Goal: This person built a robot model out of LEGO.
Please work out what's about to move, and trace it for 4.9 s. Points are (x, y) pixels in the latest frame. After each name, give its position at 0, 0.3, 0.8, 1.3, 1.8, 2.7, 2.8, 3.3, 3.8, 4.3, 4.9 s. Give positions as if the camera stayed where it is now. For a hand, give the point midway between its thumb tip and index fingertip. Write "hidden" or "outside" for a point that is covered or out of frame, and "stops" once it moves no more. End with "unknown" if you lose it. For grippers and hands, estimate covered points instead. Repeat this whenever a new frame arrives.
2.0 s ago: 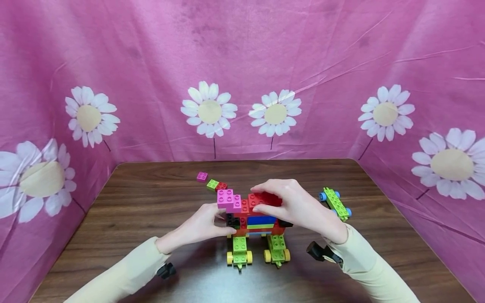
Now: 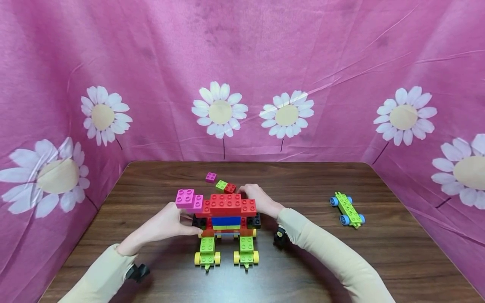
pink 2x2 brick: hidden (244, 194) (258, 185) (262, 201) (260, 209) stops
left hand: (208, 221) (207, 224) (209, 229) (211, 228) (202, 213) (235, 217) (238, 219) (246, 218) (246, 217) (245, 218) (228, 215)
right hand: (240, 201) (250, 198) (263, 189) (267, 206) (265, 214) (262, 214) (262, 214) (261, 213) (262, 213) (261, 214) (264, 209)

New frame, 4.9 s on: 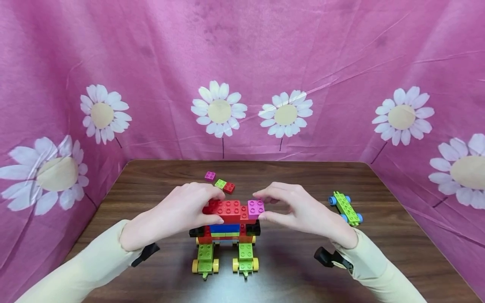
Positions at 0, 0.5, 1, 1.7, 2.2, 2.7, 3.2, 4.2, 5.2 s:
pink 2x2 brick: (211, 176) (211, 176) (209, 175) (218, 167) (254, 163) (275, 187) (273, 199) stops
left hand: (226, 214) (222, 214) (217, 214) (217, 214) (217, 214) (221, 213) (250, 213) (260, 213) (260, 214)
right hand: (262, 208) (239, 169) (215, 175) (223, 170) (259, 167) (278, 191) (274, 203) stops

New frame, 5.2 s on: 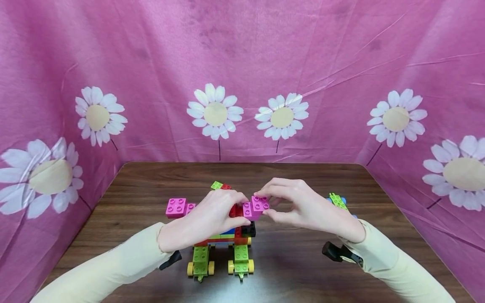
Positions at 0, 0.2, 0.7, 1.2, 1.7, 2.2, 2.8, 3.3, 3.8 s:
left hand: (254, 217) (254, 217) (254, 217) (254, 217) (254, 218) (253, 218) (251, 218) (211, 203) (197, 214)

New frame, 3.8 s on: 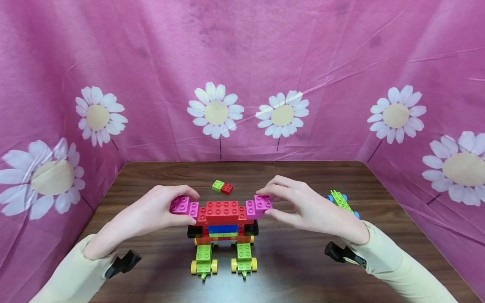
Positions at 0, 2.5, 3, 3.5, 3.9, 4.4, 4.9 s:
multicolored LEGO robot model on wheels: (223, 235) hidden (234, 233) (245, 229) stops
pink 2x2 brick: (253, 210) hidden (265, 209) hidden hidden hidden hidden
pink 2x2 brick: (263, 203) hidden (276, 208) hidden hidden hidden hidden
red 2x2 brick: (227, 188) (246, 170) (243, 188) (250, 194) stops
right hand: (266, 207) (252, 172) (251, 189) (257, 196) (256, 201) stops

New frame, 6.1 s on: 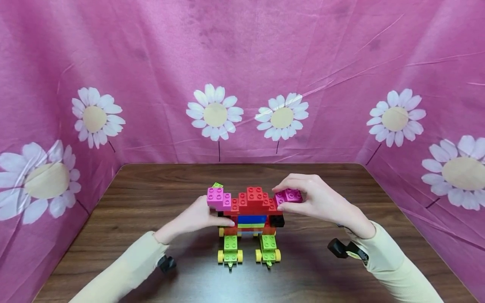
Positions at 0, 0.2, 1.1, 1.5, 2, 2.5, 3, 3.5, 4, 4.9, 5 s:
lime green 2x2 brick: (218, 185) (218, 185) (217, 187) (215, 186) (212, 176) (234, 165) (257, 188) stops
left hand: (239, 216) (223, 205) (218, 191) (215, 192) (214, 177) (236, 165) (259, 189) (261, 193) stops

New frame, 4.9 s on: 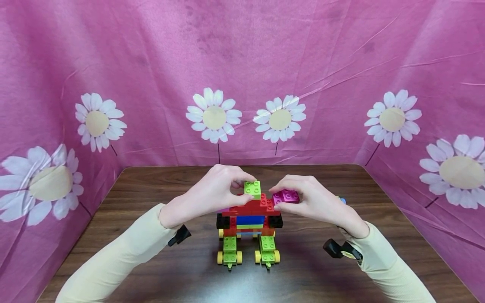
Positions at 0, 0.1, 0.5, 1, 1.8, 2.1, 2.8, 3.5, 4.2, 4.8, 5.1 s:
left hand: (259, 193) (259, 193) (260, 193) (260, 194) (261, 194) (261, 195) (261, 196) (254, 197) (233, 205) (231, 204) (229, 203)
right hand: (277, 203) (275, 203) (269, 206) (268, 206) (267, 206) (267, 206) (267, 206) (268, 206) (269, 205) (322, 181) (344, 193)

